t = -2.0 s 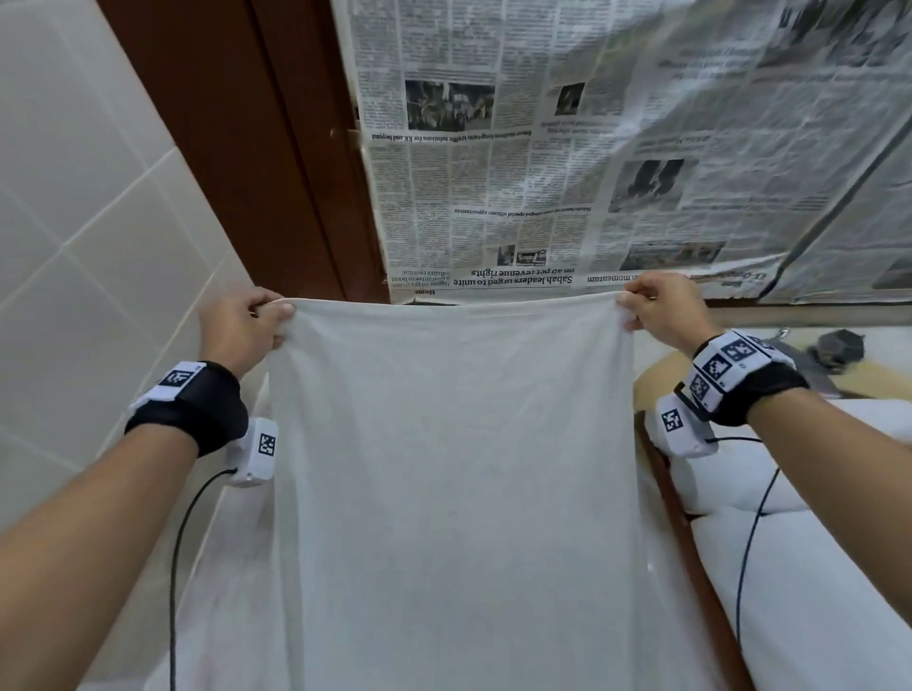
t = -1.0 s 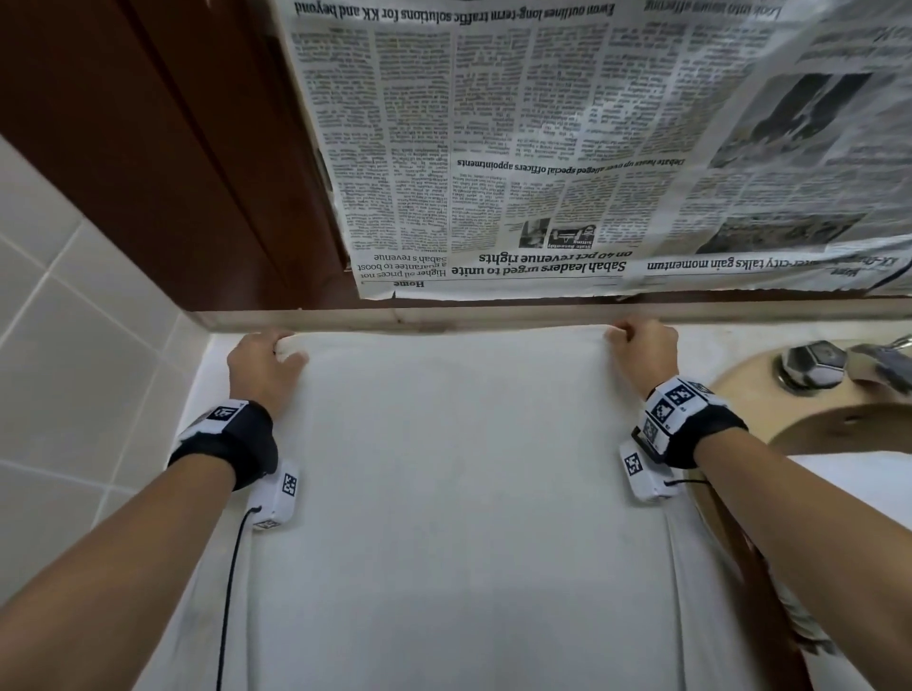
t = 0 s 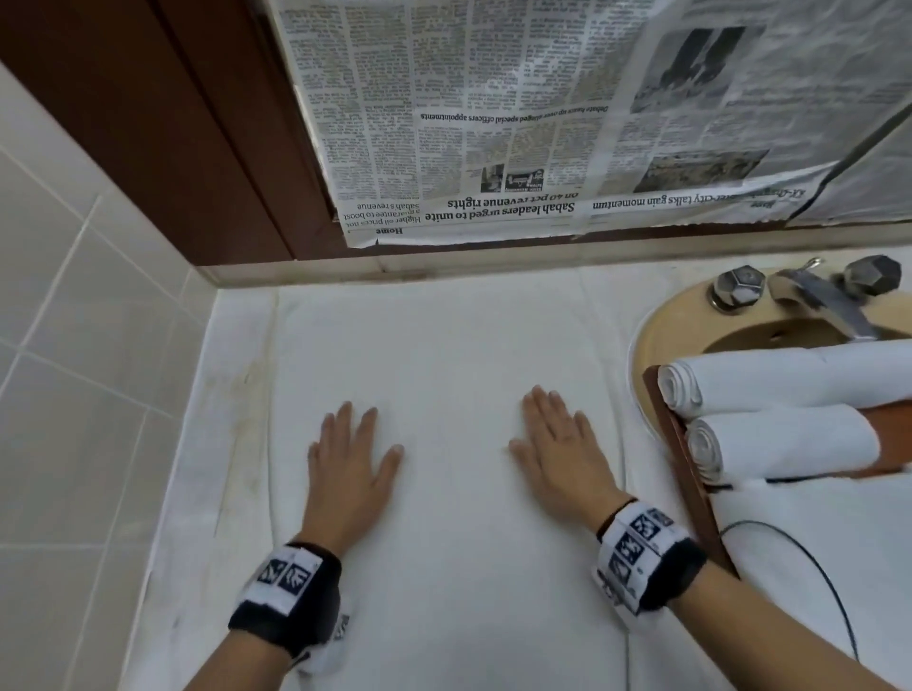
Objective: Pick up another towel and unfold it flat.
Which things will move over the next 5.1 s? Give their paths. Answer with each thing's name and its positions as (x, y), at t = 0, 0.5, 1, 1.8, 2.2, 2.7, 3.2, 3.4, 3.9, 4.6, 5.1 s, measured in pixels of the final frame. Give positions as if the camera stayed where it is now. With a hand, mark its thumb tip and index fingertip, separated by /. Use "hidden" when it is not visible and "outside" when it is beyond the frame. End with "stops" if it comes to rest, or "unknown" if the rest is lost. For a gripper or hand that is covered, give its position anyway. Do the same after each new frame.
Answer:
left hand: (394, 447)/(369, 411) (482, 512)/(459, 464) (563, 560)/(557, 506) (623, 620)/(625, 560) (537, 653)/(521, 570) outside/(354, 639) outside/(255, 685) outside outside/(234, 673) (411, 608)/(408, 532) (388, 511)/(374, 463)
right hand: (519, 440)/(532, 396) (563, 528)/(572, 478) (641, 626)/(655, 568) outside/(687, 660) (619, 690)/(623, 620) outside/(434, 651) outside/(314, 668) outside/(315, 663) outside/(348, 635) (437, 624)/(441, 545) (504, 494)/(503, 443)

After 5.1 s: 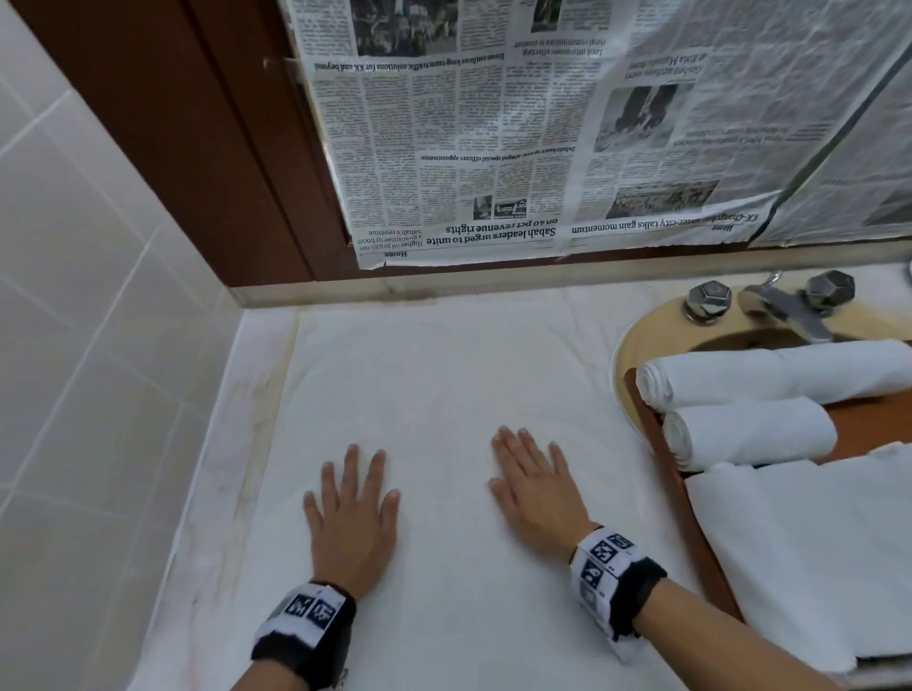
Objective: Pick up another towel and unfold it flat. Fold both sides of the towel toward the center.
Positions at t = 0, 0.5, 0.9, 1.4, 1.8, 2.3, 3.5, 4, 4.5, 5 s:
white towel: (449, 492) (449, 492) (449, 492) (449, 492) (449, 492) (449, 492) (489, 452) (407, 463) (402, 477) (400, 474)
left hand: (391, 492)/(379, 453) (386, 404)/(379, 376) (425, 374)/(420, 347) (349, 354)/(334, 332) (354, 355)/(339, 339) (525, 335)/(533, 318) (590, 292)/(597, 291) (429, 282)/(433, 277) (334, 351)/(341, 335) (331, 343)/(345, 323)
right hand: (496, 477)/(496, 435) (503, 392)/(509, 363) (461, 372)/(464, 344) (520, 345)/(531, 319) (559, 352)/(578, 335) (599, 426)/(606, 427) (636, 406)/(636, 413) (474, 375)/(477, 389) (344, 430)/(345, 438) (336, 434)/(349, 445)

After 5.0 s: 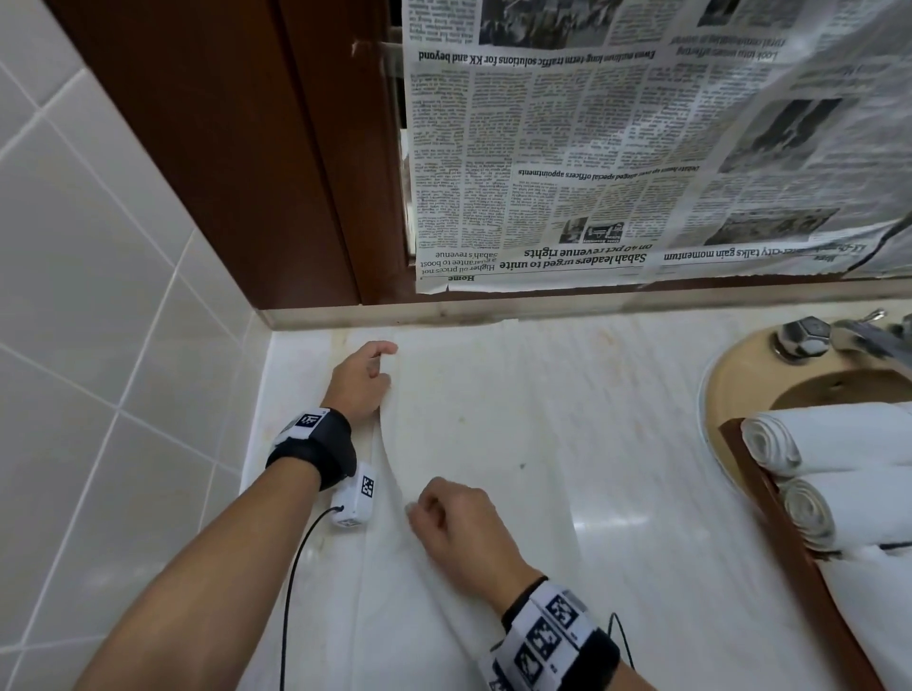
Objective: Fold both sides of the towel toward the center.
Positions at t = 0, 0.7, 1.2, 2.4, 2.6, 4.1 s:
white towel: (463, 534) (476, 509) (479, 510) (482, 538) (483, 548) (492, 573)
left hand: (381, 379)/(397, 355) (384, 366)/(393, 341) (391, 360)/(393, 338) (407, 414)/(396, 389) (412, 417)/(384, 383) (399, 532)/(419, 522)
right hand: (412, 508)/(425, 520) (518, 331)/(517, 327) (536, 332)/(526, 329) (515, 463)/(529, 413) (533, 452)/(539, 410) outside

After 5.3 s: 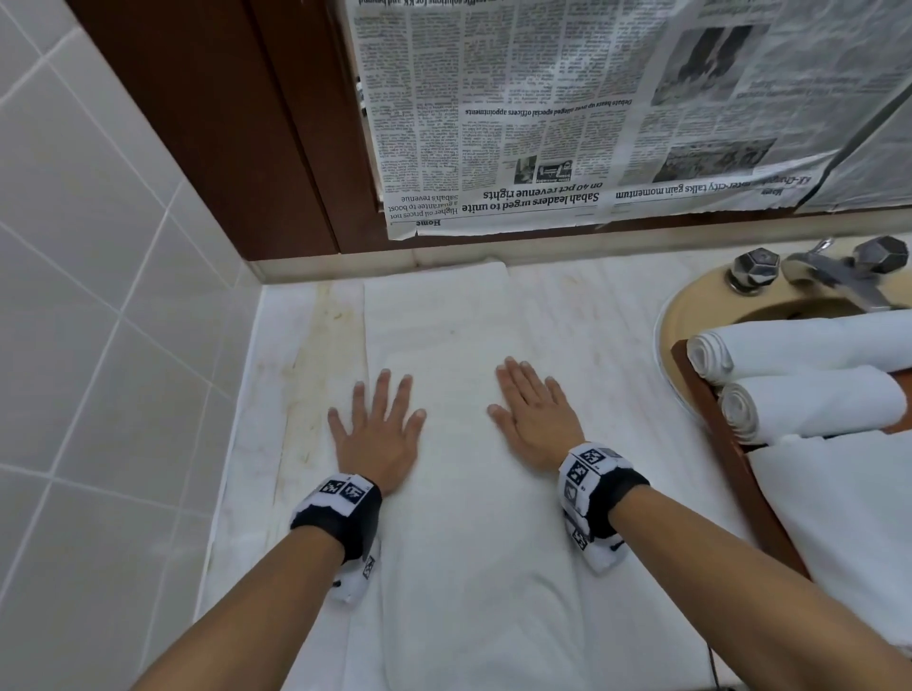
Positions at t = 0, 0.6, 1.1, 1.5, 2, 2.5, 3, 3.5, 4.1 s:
white towel: (463, 477) (463, 477) (469, 464) (481, 451) (489, 465) (492, 478) (478, 496) (465, 513) (467, 493)
left hand: (416, 413)/(404, 378) (405, 367)/(392, 339) (420, 424)/(415, 389) (438, 361)/(432, 334) (434, 446)/(423, 426) (420, 470)/(416, 459) (394, 492)/(392, 480) (370, 509)/(373, 502) (370, 499)/(366, 515)
right hand: (496, 406)/(502, 368) (485, 360)/(491, 328) (512, 447)/(512, 405) (517, 374)/(518, 339) (527, 487)/(527, 474) (532, 547)/(534, 527) outside outside (541, 518)/(543, 459)

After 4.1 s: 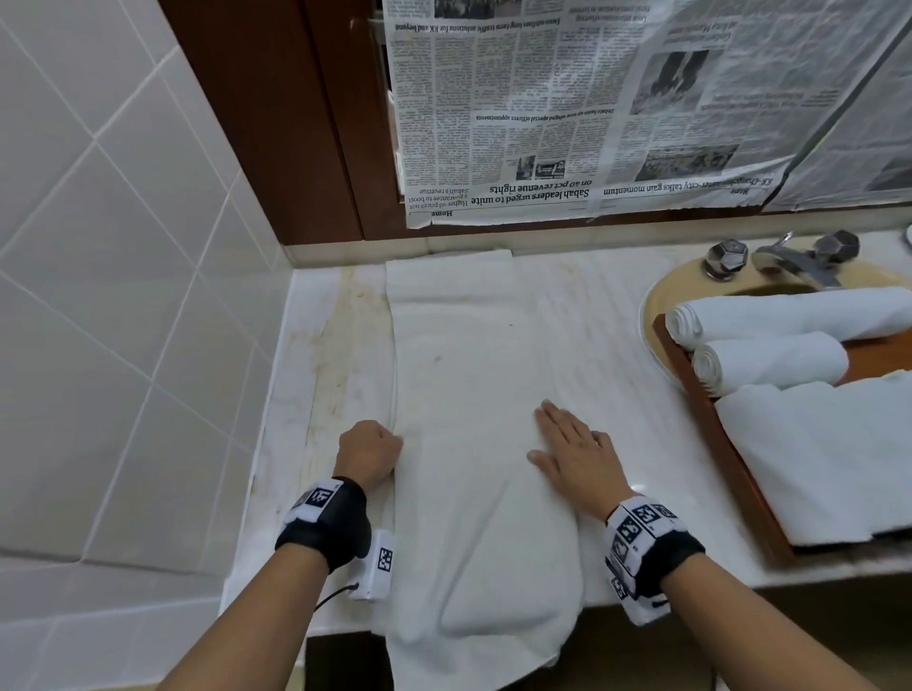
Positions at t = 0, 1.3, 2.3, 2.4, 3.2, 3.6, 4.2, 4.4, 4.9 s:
white towel: (473, 442) (474, 419) (486, 405) (487, 405) (491, 413) (499, 420) (503, 445) (501, 445) (492, 432)
left hand: (390, 442)/(386, 453) (427, 374)/(419, 348) (443, 366)/(435, 340) (446, 355)/(438, 332) (436, 449)/(421, 419) (452, 528)/(425, 516) (421, 572)/(416, 562) (422, 592)/(421, 561) (458, 505)/(446, 465)
right hand: (537, 450)/(539, 411) (494, 378)/(492, 346) (526, 372)/(528, 344) (524, 362)/(529, 334) (563, 459)/(557, 423) (581, 573)/(575, 554) (620, 640)/(603, 619) (617, 613)/(610, 616) (553, 502)/(553, 453)

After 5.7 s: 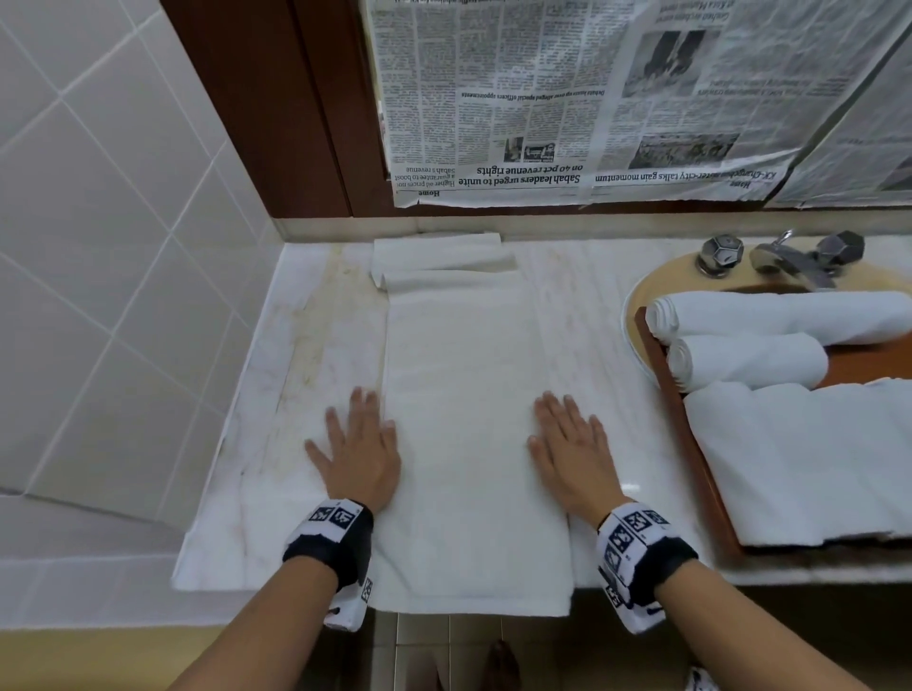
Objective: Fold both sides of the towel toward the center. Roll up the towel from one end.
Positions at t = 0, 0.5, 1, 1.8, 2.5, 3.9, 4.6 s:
white towel: (463, 413) (463, 413) (462, 387) (467, 402) (472, 411) (472, 404) (466, 413)
left hand: (389, 423)/(375, 391) (415, 458)/(407, 419) (403, 420)/(396, 388) (439, 570)/(426, 551) (420, 530)/(409, 528) (438, 572)/(423, 541) (413, 532)/(406, 527)
right hand: (537, 435)/(540, 399) (517, 449)/(522, 405) (518, 427)/(523, 394) (541, 543)/(541, 538) (555, 553)/(543, 539) (562, 561)/(555, 533) (560, 537)/(546, 523)

